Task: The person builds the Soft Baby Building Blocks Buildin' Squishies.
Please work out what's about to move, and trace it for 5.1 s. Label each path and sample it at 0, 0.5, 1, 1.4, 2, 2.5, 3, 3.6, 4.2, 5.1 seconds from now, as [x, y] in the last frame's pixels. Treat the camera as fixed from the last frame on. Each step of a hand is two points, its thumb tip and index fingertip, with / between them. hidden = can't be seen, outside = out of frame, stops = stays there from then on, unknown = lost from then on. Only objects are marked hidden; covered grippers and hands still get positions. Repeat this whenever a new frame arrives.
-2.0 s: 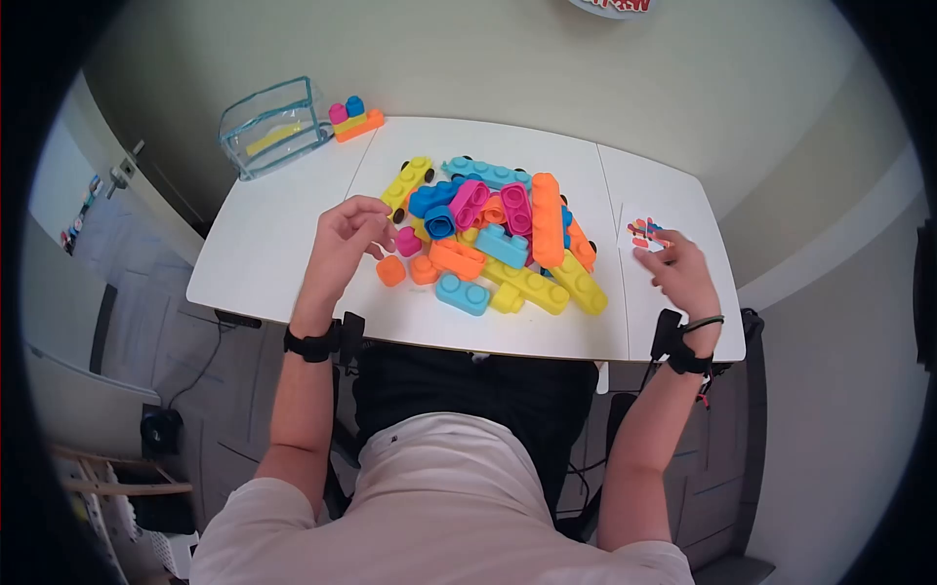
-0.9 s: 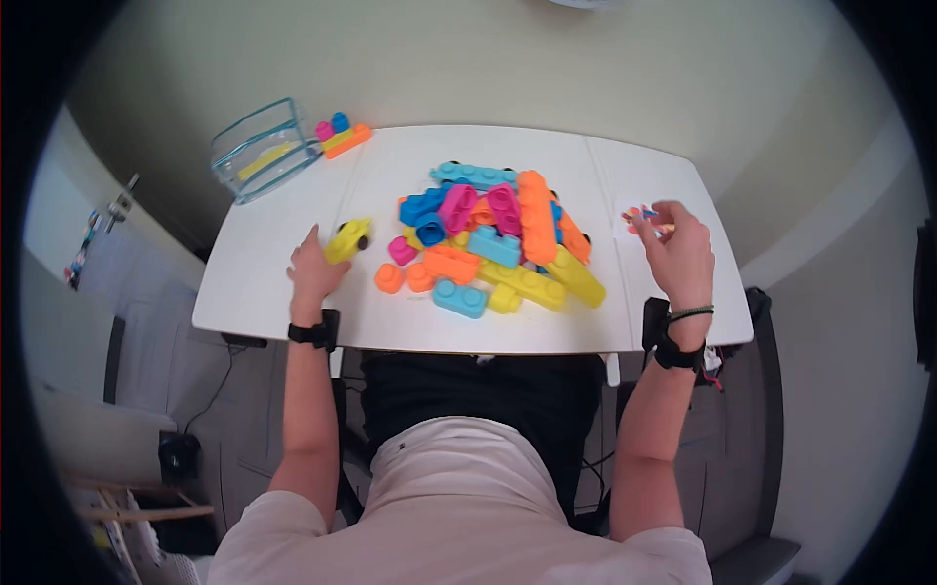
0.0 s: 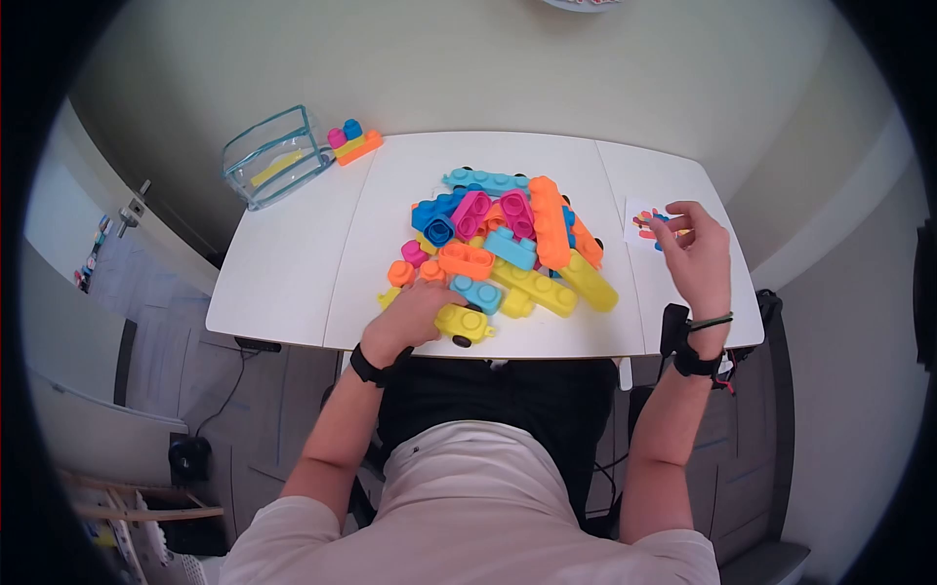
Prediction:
yellow wheeled base block: [445, 317] [433, 321] [433, 321] [433, 321] [433, 321] [433, 321] [433, 321] [433, 321] [417, 326] [429, 329]
small pink one-stud block: [414, 253] [414, 253] [413, 251] [403, 252] [396, 304] [396, 304] [392, 299] [405, 305] [403, 307] [411, 306]
pink two-stud block: [517, 214] [517, 214] [517, 214] [517, 207] [547, 196] [550, 216] [519, 239] [446, 312] [432, 312] [435, 313]
left hand: [433, 333]/[460, 300] [423, 276]/[420, 254] [419, 264]/[418, 257] [400, 258]/[402, 250] [393, 316]/[388, 310] [400, 319]/[390, 294] [396, 318]/[398, 285] [409, 322]/[417, 290] [407, 320]/[412, 290] [417, 324]/[418, 290]
right hand: [654, 218]/[668, 209] [513, 257]/[523, 223] [512, 255]/[529, 225] [511, 253]/[533, 222] [534, 206]/[562, 166] [547, 228]/[561, 192] [504, 251]/[512, 205] [442, 332]/[434, 280] [428, 332]/[427, 290] [436, 329]/[430, 290]

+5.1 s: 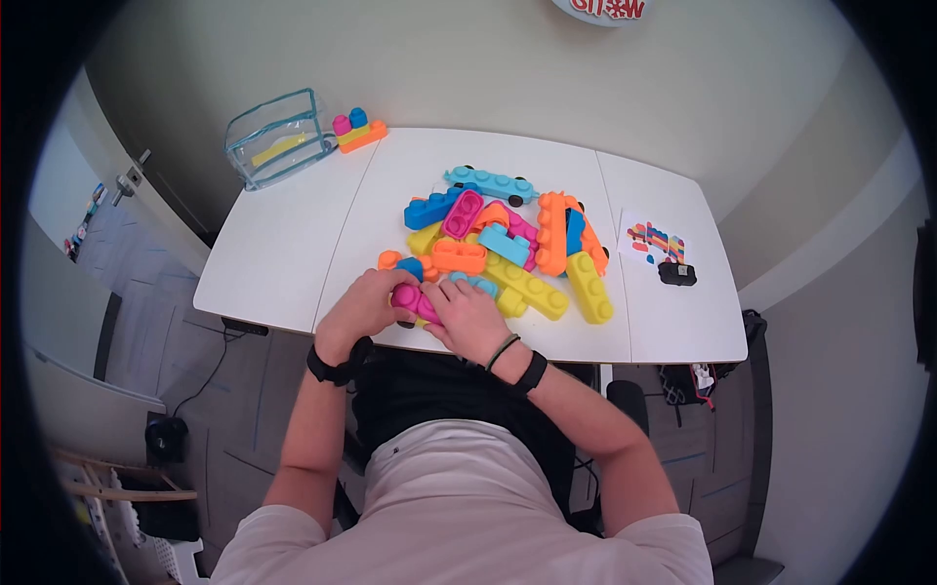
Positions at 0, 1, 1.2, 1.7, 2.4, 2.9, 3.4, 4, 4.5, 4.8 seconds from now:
yellow wheeled base block: [423, 322] [433, 323] [433, 325] [471, 333] [468, 344] [468, 344] [468, 344] [435, 330] [472, 326] [472, 326]
small pink one-stud block: [406, 298] [411, 296] [414, 297] [417, 296] [419, 295] [419, 295] [419, 295] [415, 298] [426, 300] [426, 300]
pink two-stud block: [429, 307] [434, 308] [434, 311] [457, 313] [452, 320] [452, 320] [452, 320] [444, 316] [467, 309] [467, 309]
small yellow one-stud block: [511, 303] [511, 303] [511, 303] [501, 291] [484, 271] [421, 262] [416, 263] [374, 259] [370, 272] [370, 272]
left hand: [410, 317]/[414, 283] [413, 317]/[414, 284] [415, 319]/[416, 286] [416, 316]/[421, 282] [453, 307]/[452, 253] [422, 282]/[418, 242] [424, 281]/[417, 248] [385, 271]/[368, 248] [378, 264]/[367, 241] [419, 306]/[427, 266]
right hand: [429, 323]/[426, 284] [439, 328]/[435, 281] [439, 329]/[435, 289] [501, 292]/[505, 275] [483, 290]/[497, 260] [484, 292]/[487, 271] [490, 299]/[487, 277] [442, 338]/[452, 294] [554, 255]/[561, 238] [543, 257]/[558, 236]

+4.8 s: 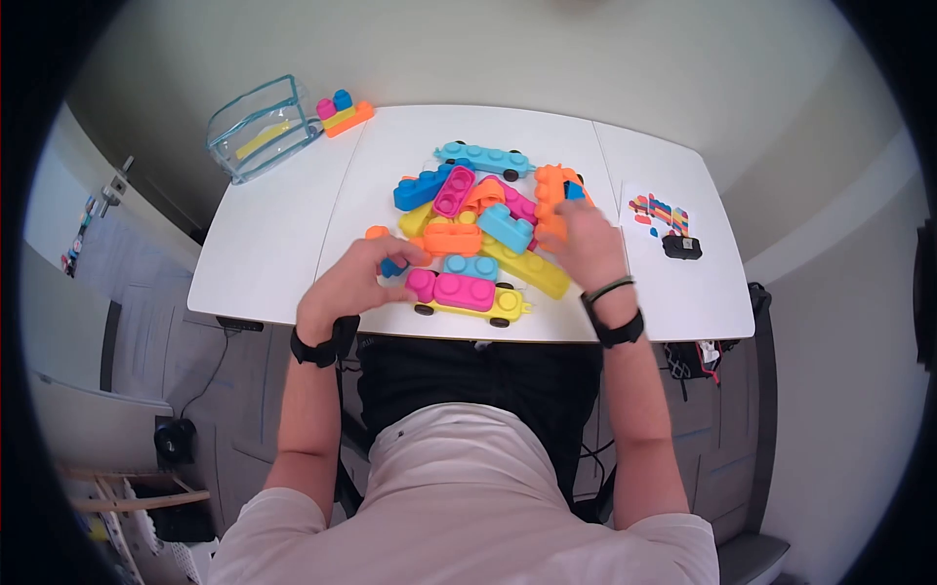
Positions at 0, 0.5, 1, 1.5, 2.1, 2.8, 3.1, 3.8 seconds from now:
yellow wheeled base block: [471, 310] [449, 312] [466, 300] [469, 301] [476, 302] [482, 305] stops
small pink one-stud block: [420, 284] [423, 287] [417, 287] [420, 287] [429, 294] [438, 299] stops
pink two-stud block: [464, 292] [457, 289] [514, 281] [544, 251] [535, 278] stops
left hand: [412, 293]/[419, 250] [420, 303]/[434, 272] [413, 302]/[423, 269] [416, 302]/[425, 271] [425, 307]/[437, 274] [432, 310]/[455, 271] stops
right hand: [541, 234]/[557, 211] [454, 308]/[460, 268] [512, 291]/[525, 266] [540, 265]/[545, 231] [536, 194]/[526, 184] [532, 219]/[526, 204] [537, 206]/[529, 187] [540, 215]/[532, 208]

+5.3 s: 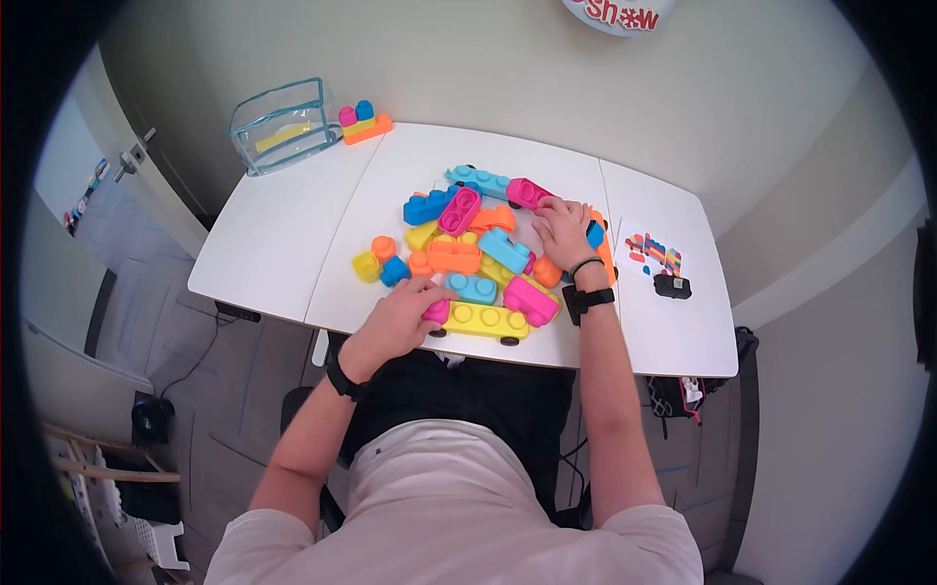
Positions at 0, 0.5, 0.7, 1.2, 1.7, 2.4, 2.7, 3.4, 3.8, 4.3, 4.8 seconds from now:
yellow wheeled base block: [479, 320] [479, 320] [478, 321] [467, 319] [467, 317] [450, 322] [446, 326] stops
small pink one-stud block: [438, 310] [435, 311] [436, 311] [427, 307] [426, 305] [415, 301] [417, 302] [418, 303] [415, 300] stops
long pink three-stud block: [533, 196] [558, 183] [556, 193] [544, 212] [487, 287] [469, 302] [455, 311] stops
small yellow one-stud block: [366, 266] [366, 266] [366, 266] [366, 266] [366, 266] [366, 266] [366, 266] [366, 266] [366, 266] [366, 268] [402, 256]
left hand: [434, 324]/[453, 293] [432, 324]/[450, 294] [433, 324]/[451, 295] [418, 321]/[436, 295] [424, 309]/[436, 292] [412, 308]/[423, 291] [412, 317]/[422, 289] [413, 323]/[426, 290] [413, 315]/[428, 283] [374, 283]/[363, 256] [413, 270]/[410, 221]
right hand: [531, 228]/[536, 215] [547, 199]/[572, 182] [559, 199]/[572, 150] [545, 234]/[543, 172] [506, 297]/[464, 255] [480, 319]/[458, 278] [468, 322]/[449, 295] [465, 321]/[459, 299] [463, 321]/[459, 298] [464, 321]/[460, 297] [462, 320]/[462, 290]

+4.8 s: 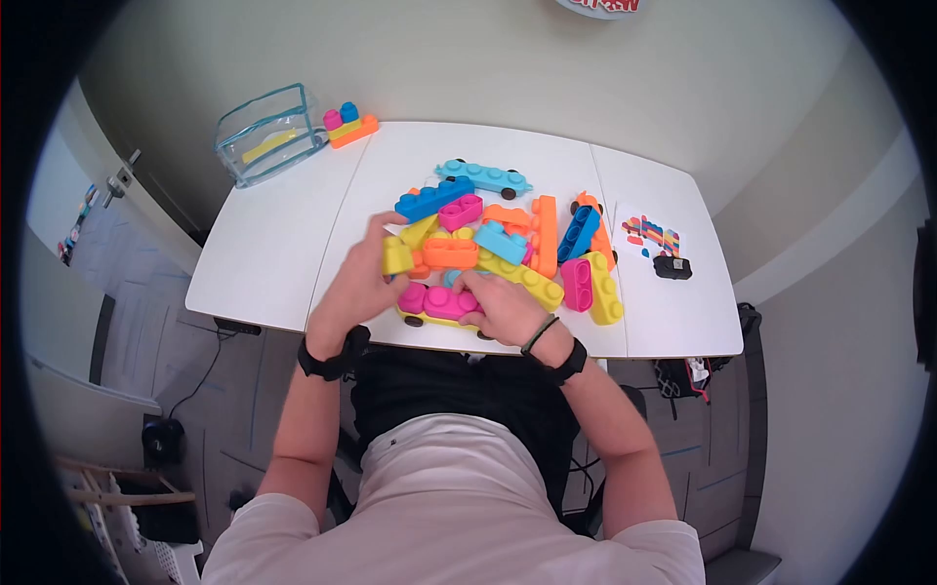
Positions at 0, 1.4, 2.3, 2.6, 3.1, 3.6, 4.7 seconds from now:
yellow wheeled base block: [444, 322] [452, 324] [462, 329] [458, 328] [441, 324] [434, 330] [443, 325]
long pink three-stud block: [454, 304] [460, 304] [472, 312] [469, 309] [445, 320] stops
small yellow one-stud block: [397, 256] [433, 295] [433, 298] [430, 296] [425, 295] [432, 306] [441, 300]
light blue two-stud block: [501, 243] [501, 243] [501, 247] [502, 277] [458, 304] [465, 309] [473, 307]
small orange one-stud block: [378, 250] [378, 250] [378, 250] [378, 250] [378, 250] [378, 250] [361, 238]
small orange one-stud block: [419, 265] [419, 265] [419, 265] [419, 265] [419, 265] [419, 265] [385, 235]
left hand: [409, 270]/[402, 220] [435, 312]/[448, 281] [428, 316]/[443, 284] [426, 314]/[437, 282] [425, 316]/[434, 283] [389, 244]/[371, 223] [386, 247]/[372, 224]
right hand: [463, 317]/[461, 286] [457, 318]/[458, 284] [507, 264]/[512, 242] [511, 285]/[507, 251] [467, 323]/[466, 283] [458, 330]/[472, 293] [461, 324]/[486, 291]

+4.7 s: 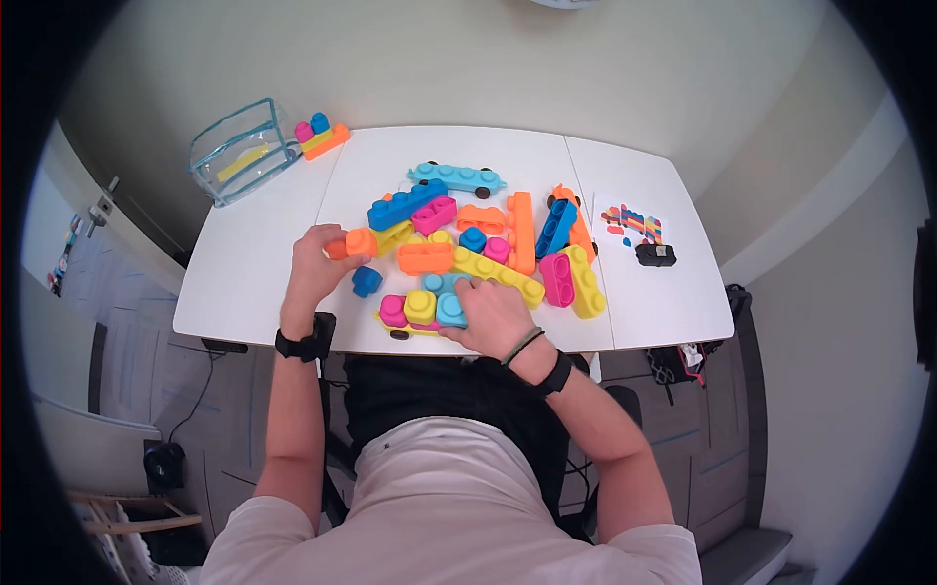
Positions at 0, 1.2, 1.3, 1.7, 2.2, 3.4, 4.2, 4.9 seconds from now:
yellow wheeled base block: [425, 331] [443, 341] [443, 341] [443, 341] [439, 337] [437, 335] [360, 319] [284, 303]
small pink one-stud block: [392, 310] hidden hidden hidden hidden hidden [293, 287] hidden
long pink three-stud block: [432, 325] [444, 333] [444, 333] [444, 333] [440, 331] [438, 327] [362, 313] [290, 292]
small yellow one-stud block: [420, 306] [405, 311] [405, 311] [405, 311] [399, 303] [400, 300] hidden hidden
light blue two-stud block: [452, 310] [447, 325] [447, 325] [447, 325] [442, 322] [439, 320] [363, 305] [288, 280]
small orange one-stud block: [337, 249] [434, 299] [435, 301] [433, 303] [430, 297] [427, 296] [355, 285] [253, 272]
small orange one-stud block: [360, 244] [470, 296] [469, 299] [468, 300] [464, 298] [459, 298] [374, 286] [274, 264]
light blue wheeled base block: [457, 178] [457, 178] [457, 178] [457, 178] [457, 178] [457, 178] [450, 175] [424, 288]
left hand: [363, 256]/[347, 234] [419, 314]/[448, 273] [418, 317]/[450, 280] [420, 315]/[450, 283] [418, 306]/[442, 272] [414, 311]/[435, 280] [352, 304]/[357, 261] [271, 294]/[269, 256]
right hand: [442, 328]/[464, 292] [466, 311]/[478, 270] [467, 315]/[477, 278] [465, 316]/[475, 277] [460, 315]/[468, 275] [459, 317]/[461, 266] [465, 193]/[469, 159] [444, 307]/[448, 269]

